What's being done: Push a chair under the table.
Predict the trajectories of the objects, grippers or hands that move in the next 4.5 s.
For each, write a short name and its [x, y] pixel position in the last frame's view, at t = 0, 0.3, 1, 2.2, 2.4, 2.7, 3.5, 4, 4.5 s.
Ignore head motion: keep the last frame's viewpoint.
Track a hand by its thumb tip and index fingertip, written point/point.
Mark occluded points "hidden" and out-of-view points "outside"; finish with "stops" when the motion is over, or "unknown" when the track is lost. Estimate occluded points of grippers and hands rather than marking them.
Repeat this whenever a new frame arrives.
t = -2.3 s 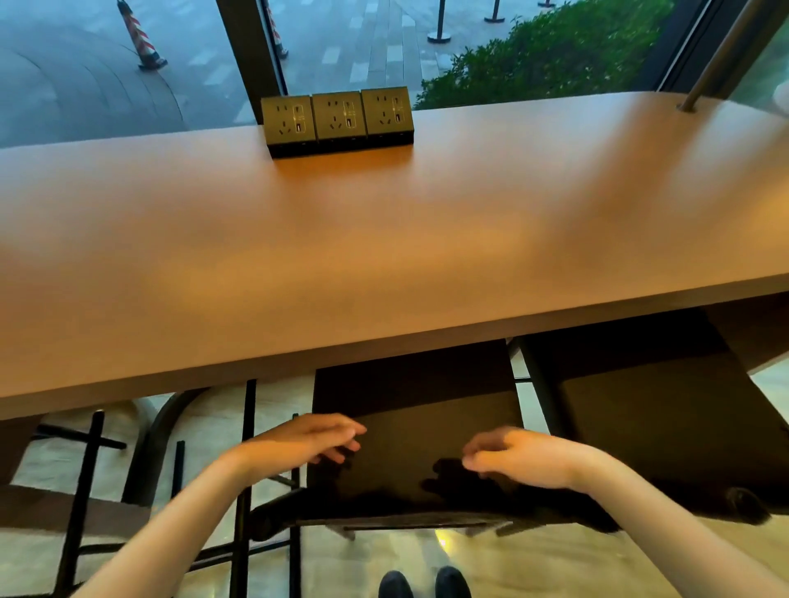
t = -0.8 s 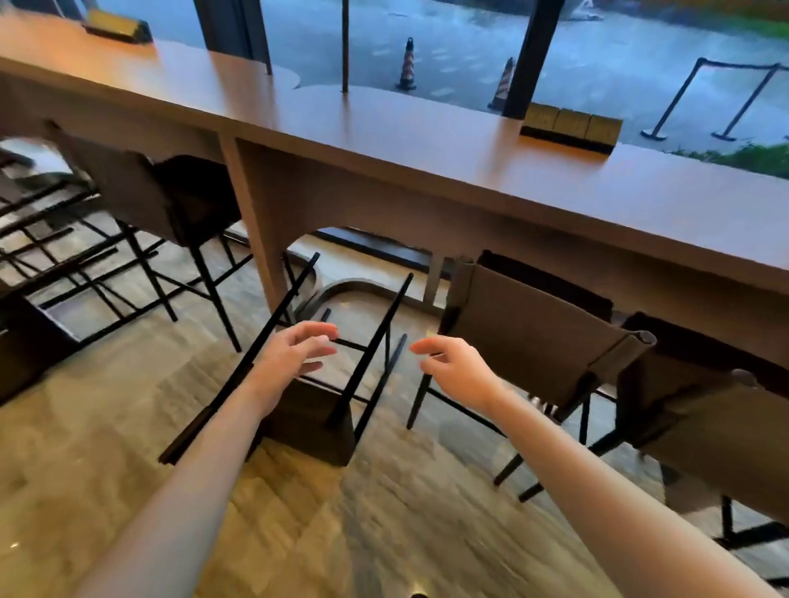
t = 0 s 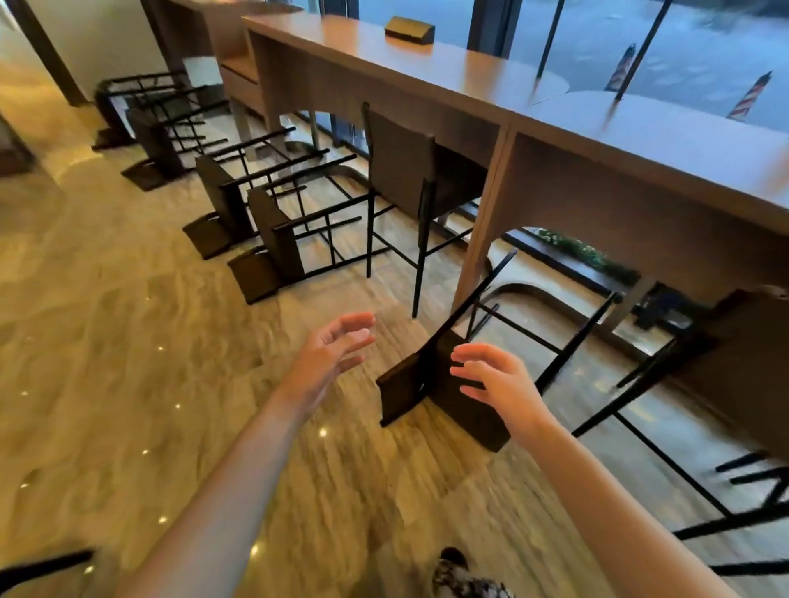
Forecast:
brown bar chair with black legs: [475, 376] [475, 376] [475, 376] [472, 407] [470, 419] [466, 425] [454, 432] [456, 442] [460, 445]
left hand: [367, 332]/[376, 319] [408, 299]/[412, 286] [491, 243]/[492, 231] [468, 319]/[464, 307] [455, 335]/[451, 320] [439, 353]/[434, 330] [429, 358]/[424, 346] [432, 355]/[428, 349] [432, 356]/[431, 344]
right hand: [469, 363]/[455, 353] [491, 336]/[480, 323] [530, 300]/[530, 289] [513, 357]/[523, 347] [513, 377]/[526, 367] [509, 388]/[526, 373] [522, 380]/[547, 386] [536, 382]/[544, 391] [536, 380]/[542, 388]

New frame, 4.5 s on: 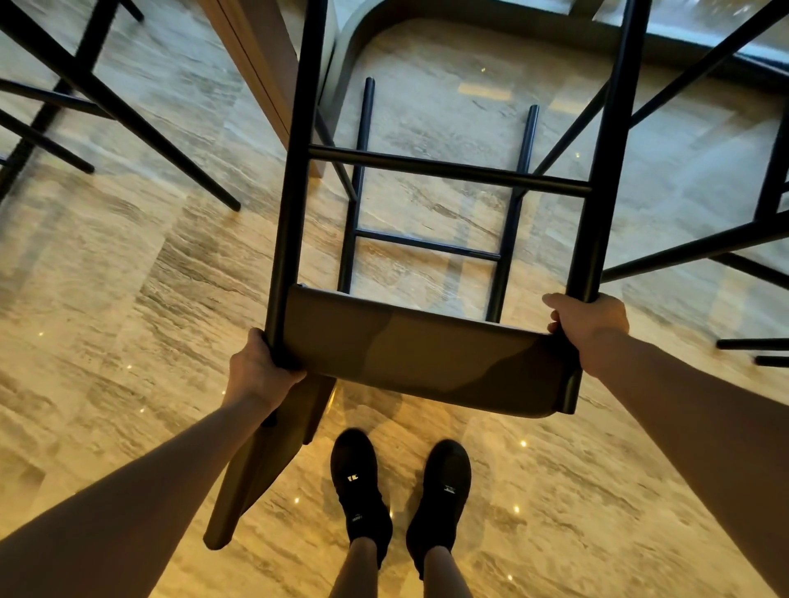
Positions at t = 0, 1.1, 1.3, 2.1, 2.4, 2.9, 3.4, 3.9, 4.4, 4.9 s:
brown bar chair with black legs: [425, 345] [429, 595] outside [569, 579] [658, 547] outside hidden hidden hidden hidden
left hand: [296, 368]/[276, 343] outside unknown
right hand: [550, 295]/[565, 299] outside outside outside outside unknown

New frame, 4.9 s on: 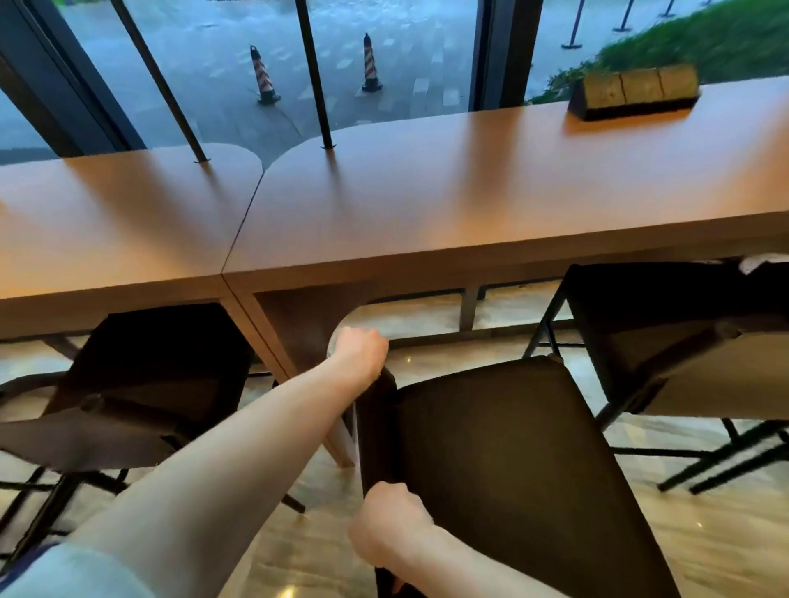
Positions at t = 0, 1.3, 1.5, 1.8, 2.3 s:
brown bar chair with black legs: [499, 475] [472, 462] [460, 444] [459, 432] [459, 434]
left hand: [368, 361]/[365, 356] [379, 340]/[370, 324] [378, 336]/[365, 326] [379, 333]/[366, 325] [380, 357]/[364, 345]
right hand: [370, 521]/[378, 512] [352, 434]/[372, 440] [348, 411]/[373, 438] [426, 457]/[436, 476] [412, 557]/[393, 581]

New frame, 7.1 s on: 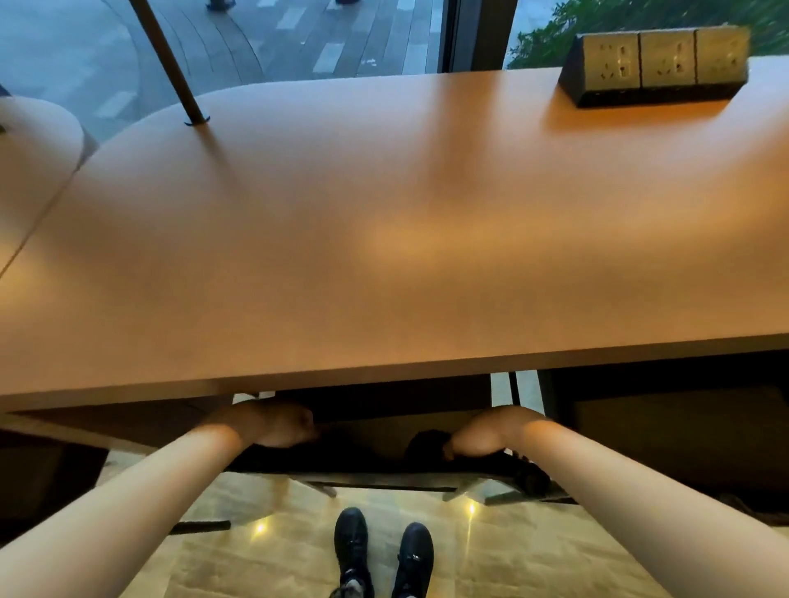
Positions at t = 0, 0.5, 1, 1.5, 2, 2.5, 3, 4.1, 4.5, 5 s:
brown bar chair with black legs: [388, 432] [369, 455] [369, 455] [369, 455] hidden hidden hidden hidden hidden hidden
left hand: [323, 431]/[324, 441] [230, 487]/[259, 471] unknown
right hand: [439, 446]/[451, 447] [271, 487]/[263, 474] unknown

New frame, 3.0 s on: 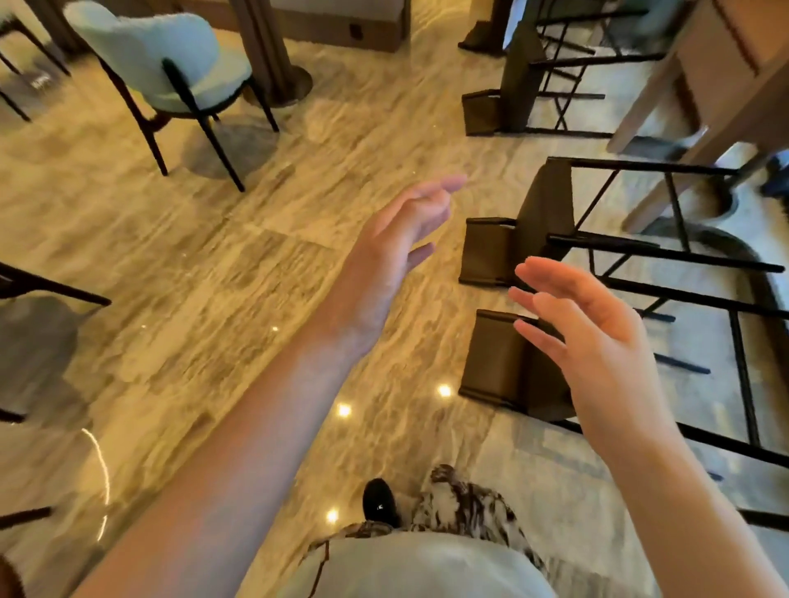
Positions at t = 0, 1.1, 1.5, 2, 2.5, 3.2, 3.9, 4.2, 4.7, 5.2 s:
brown bar chair with black legs: [555, 370] [555, 370] [555, 370] [555, 370] [555, 370] [555, 370] [560, 369] [565, 372] [567, 370] [600, 341]
left hand: [450, 197]/[488, 178] [707, 12]/[735, 18] [718, 21]/[740, 38] [694, 105]/[708, 127] [637, 208]/[642, 228] [533, 297]/[532, 302] [505, 321]/[505, 318] [508, 324]/[503, 322] [509, 320]/[504, 318] [530, 286]/[521, 281]
right hand: [543, 290]/[528, 258] [700, 100]/[704, 82] [705, 85]/[728, 77] [674, 167]/[692, 163] [614, 266]/[624, 267] [506, 345]/[511, 350] [487, 390]/[487, 399] [488, 391]/[484, 394] [491, 393]/[485, 399] [517, 378]/[504, 390]

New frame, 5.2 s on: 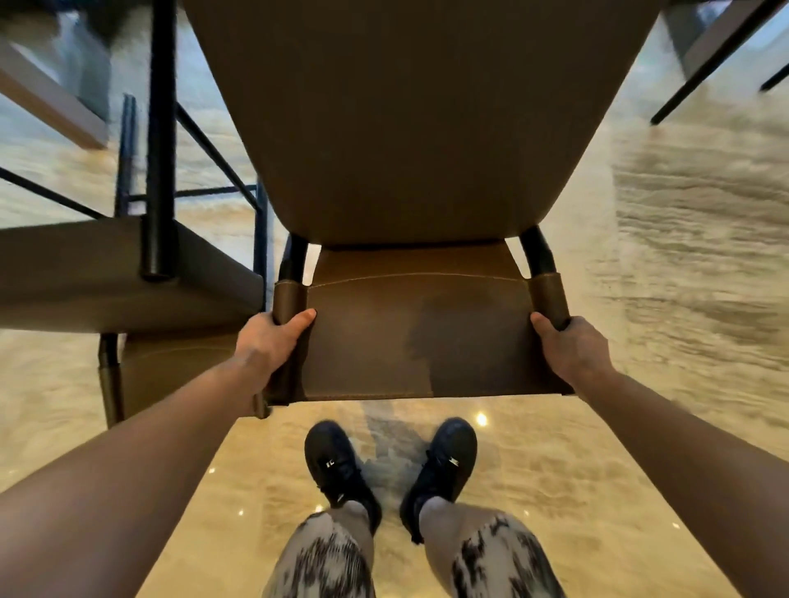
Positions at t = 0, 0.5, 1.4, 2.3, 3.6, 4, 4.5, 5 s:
brown bar chair with black legs: [413, 160] outside outside outside outside outside outside outside
left hand: [307, 306]/[292, 324] [239, 173]/[194, 222] unknown
right hand: [541, 309]/[555, 328] [749, 133]/outside outside unknown

